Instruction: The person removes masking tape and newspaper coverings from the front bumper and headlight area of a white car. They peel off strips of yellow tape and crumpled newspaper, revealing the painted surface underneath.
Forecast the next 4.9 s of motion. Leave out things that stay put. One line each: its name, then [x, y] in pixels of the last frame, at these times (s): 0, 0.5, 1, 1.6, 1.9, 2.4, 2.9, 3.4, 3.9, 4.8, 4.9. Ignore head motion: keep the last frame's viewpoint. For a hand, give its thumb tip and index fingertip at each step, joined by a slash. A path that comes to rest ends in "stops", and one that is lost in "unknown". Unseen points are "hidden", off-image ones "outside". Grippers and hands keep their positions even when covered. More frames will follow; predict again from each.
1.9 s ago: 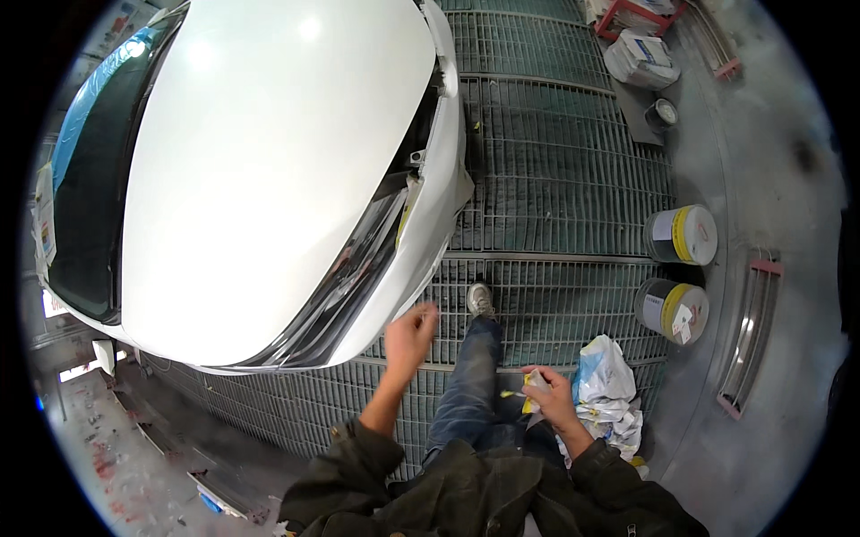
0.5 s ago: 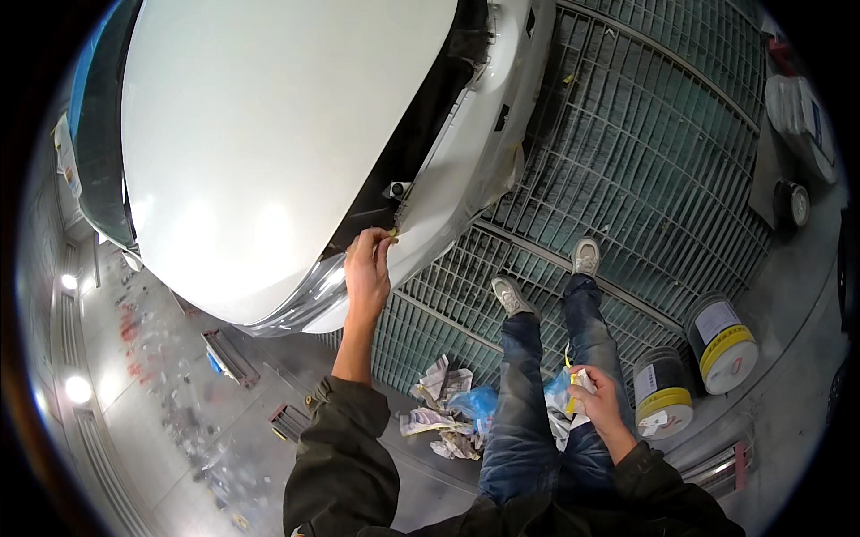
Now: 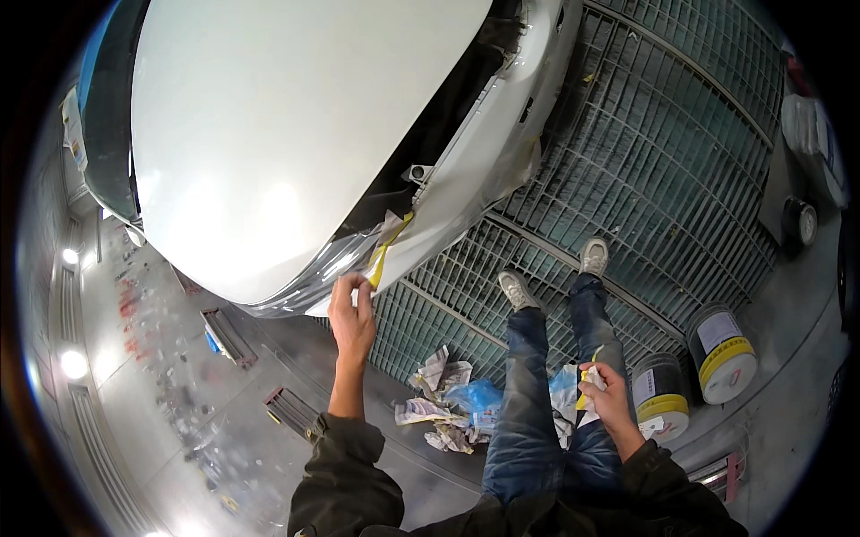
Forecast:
wad of yellow tape and paper: [589, 388] [555, 396] [515, 408] [560, 390] [565, 389] [567, 382] stops
long yellow tape strip: [382, 259] [366, 308] [504, 414] [550, 415] [557, 414] [560, 409] [562, 405] [564, 404] [566, 403] [566, 405] [562, 409]
left hand: [364, 284]/[362, 284] [353, 354]/[355, 352] [496, 401]/[497, 390] [405, 218]/[399, 213] [400, 217]/[396, 215] [391, 222]/[392, 219] [398, 224]/[392, 216] [403, 220]/[401, 213] [401, 219]/[401, 213] [400, 239]/[401, 237] [401, 246]/[402, 244]
right hand: [580, 388]/[581, 369] [547, 393]/[547, 376] [503, 409]/[500, 393] [555, 394]/[550, 390] [560, 391]/[556, 387] [564, 388]/[559, 383] [566, 383]/[561, 380] [567, 383]/[563, 380] [570, 380]/[564, 378] [570, 384]/[565, 380] [567, 387]/[563, 383]

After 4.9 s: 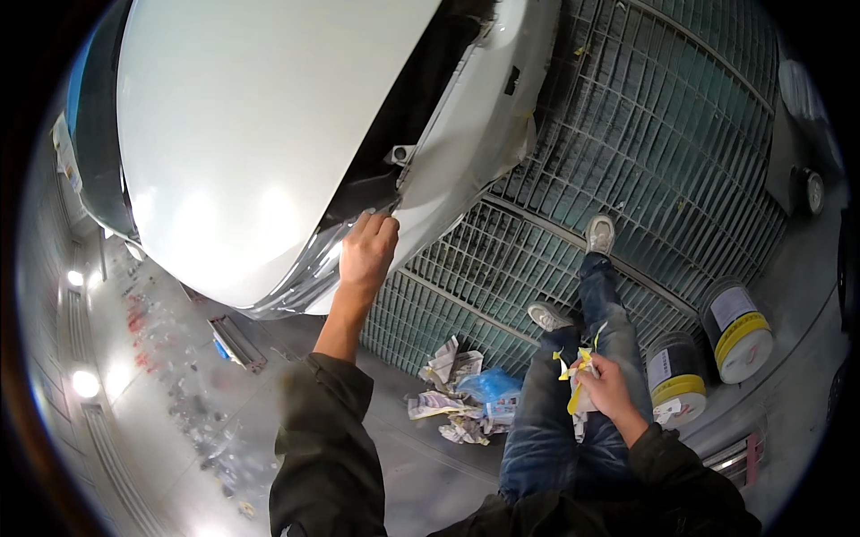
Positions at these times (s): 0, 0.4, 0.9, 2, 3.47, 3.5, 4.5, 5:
wad of yellow tape and paper: [582, 368] [553, 391] [507, 398] [772, 346] hidden hidden hidden hidden
long yellow tape strip: [574, 397] [547, 409] [503, 404] hidden hidden hidden hidden hidden
newspaper scrap with yellow tape: [386, 212] [366, 267] [392, 356] [775, 297] hidden hidden hidden hidden
left hand: [392, 232]/[392, 230] [373, 295]/[368, 294] [401, 372]/[394, 374] [799, 325]/[784, 327] unknown
right hand: [578, 374]/[574, 370] [548, 390]/[545, 385] [501, 387]/[499, 382] [783, 301]/[756, 306] unknown

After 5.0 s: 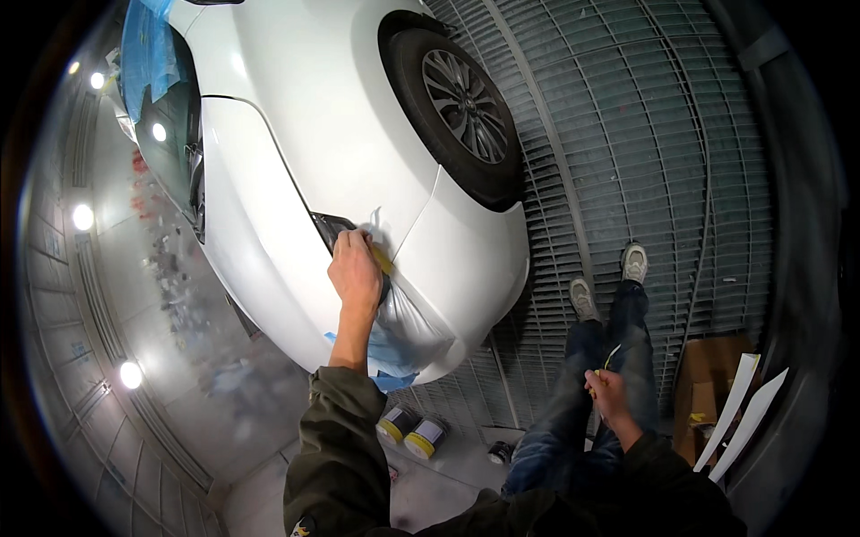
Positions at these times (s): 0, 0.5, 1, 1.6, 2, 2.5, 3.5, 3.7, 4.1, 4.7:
wad of yellow tape and paper: [594, 381] [601, 375] [600, 375] [601, 374] [602, 375] [602, 375] [574, 385] [541, 388] [476, 416] [455, 466]
small blue plastic scrap: [365, 232] [358, 229] [354, 230] [333, 237] [410, 221] [410, 221] hidden hidden hidden hidden
blue plastic sheet with yellow tape: [398, 333] [398, 333] [398, 333] [398, 333] [393, 334] [399, 332] [411, 358] [421, 368] [431, 349] [471, 354]
left hand: [365, 237]/[360, 234] [359, 236]/[362, 236] [362, 241]/[347, 254] [353, 234]/[348, 236] [366, 248]/[354, 244] [371, 255]/[370, 253] [461, 400]/[460, 396] [470, 432]/[470, 427] [469, 459]/[469, 458] [418, 449]/[425, 444]
right hand: [588, 373]/[587, 390] [596, 369]/[595, 386] [597, 366]/[595, 383] [597, 367]/[595, 385] [597, 366]/[596, 384] [599, 368]/[596, 384] [564, 378]/[565, 392] [528, 388]/[530, 396] [462, 419]/[468, 415] [447, 466]/[454, 465]

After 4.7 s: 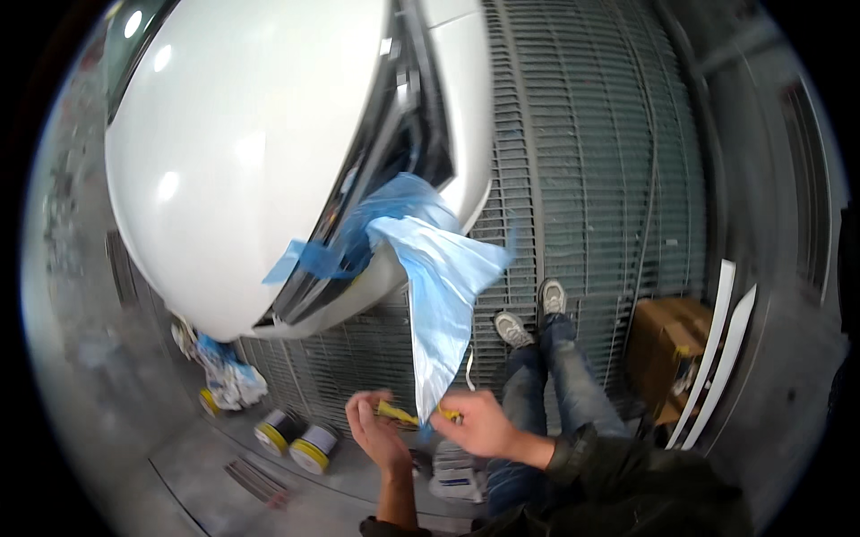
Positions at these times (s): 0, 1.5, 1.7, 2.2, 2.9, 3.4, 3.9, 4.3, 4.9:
wad of yellow tape and paper: [449, 415] [458, 435] [448, 435] hidden hidden hidden hidden hidden hidden
blue plastic sheet with yellow tape: [427, 268] [427, 337] [421, 340] [427, 376] [437, 446] [351, 466] [260, 434] [222, 405] [211, 383]
left hand: [361, 402]/[371, 394] [376, 416]/[380, 418] [373, 429]/[374, 429] [404, 466]/[400, 465] [423, 467]/[425, 464] [337, 480]/[334, 474] [237, 433]/[236, 432] [197, 406]/[201, 407] [193, 372]/[193, 371]
right hand: [434, 417]/[445, 417] [448, 444]/[457, 433] [441, 443]/[448, 434] [428, 418]/[426, 420] [412, 465]/[421, 468] [342, 460]/[350, 471] [250, 428]/[250, 435] [219, 394]/[222, 402] [201, 370]/[204, 376]

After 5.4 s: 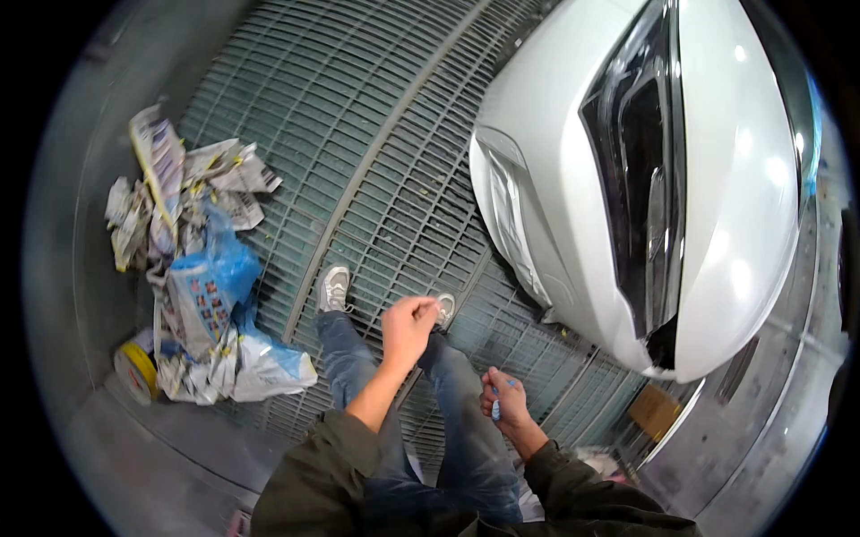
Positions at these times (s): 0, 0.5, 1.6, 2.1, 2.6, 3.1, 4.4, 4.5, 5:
blue plastic sheet with yellow tape: [497, 401] [466, 328] [460, 322] [457, 308] [455, 305] [479, 269] [449, 384] stops
short white masking paper strip: [500, 195] [500, 195] [511, 165] [502, 156] [509, 167] [489, 244] [436, 372] [434, 369] [440, 356]
long white-painted masking newspaper: [519, 239] [519, 239] [519, 239] [519, 239] [519, 239] [519, 239] [523, 251] [524, 251] [528, 261]
left hand: [436, 307]/[433, 305] [496, 168]/[493, 181] [510, 160]/[510, 167] [484, 165]/[482, 175] [497, 171]/[495, 174] [468, 257]/[468, 260] [529, 278]/[529, 273] [527, 275]/[525, 271] [537, 279]/[534, 280]
right hand: [493, 368]/[485, 383] [469, 308]/[461, 308] [459, 307]/[453, 304] [456, 291]/[451, 289] [455, 286]/[450, 284] [487, 249]/[485, 240] [457, 374]/[448, 369] [457, 372]/[448, 366] [459, 367]/[449, 362]

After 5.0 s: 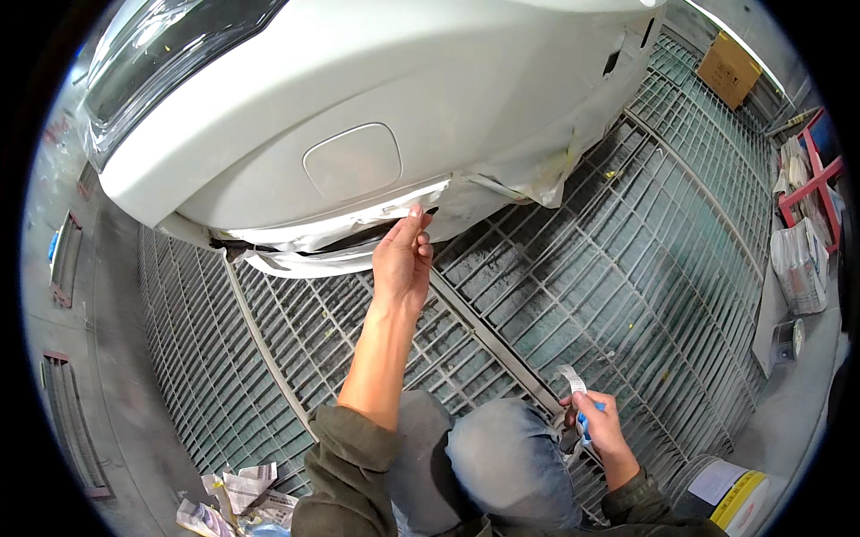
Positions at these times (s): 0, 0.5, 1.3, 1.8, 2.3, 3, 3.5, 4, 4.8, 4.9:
blue plastic sheet with yellow tape: [587, 420] [587, 415] [587, 400] [514, 359] [322, 365] [320, 333] [366, 351] [602, 343] [515, 218] [516, 218]
short white masking paper strip: [575, 392] [577, 386] [578, 380] [491, 332] [288, 348] hidden hidden hidden hidden hidden
long white-painted masking newspaper: [343, 226] [339, 224] [292, 248] [237, 329] [228, 385] [257, 363] [290, 373] [556, 353] [530, 270] [533, 271]
left hand: [412, 208]/[420, 214] [396, 200]/[401, 204] [352, 228]/[358, 236] [265, 366]/[271, 366] [307, 421]/[309, 419] [215, 237]/[232, 237] [297, 355]/[304, 355] [393, 367]/[407, 349] [509, 244]/[515, 268] [517, 252]/[519, 274]
right hand: [576, 395]/[561, 406] [578, 390]/[563, 401] [577, 373]/[563, 382] [480, 338]/[468, 324] [287, 363]/[277, 349] [299, 344]/[304, 345] [329, 347]/[332, 323] [604, 304]/[587, 332] [493, 222]/[505, 214] [497, 227]/[508, 221]

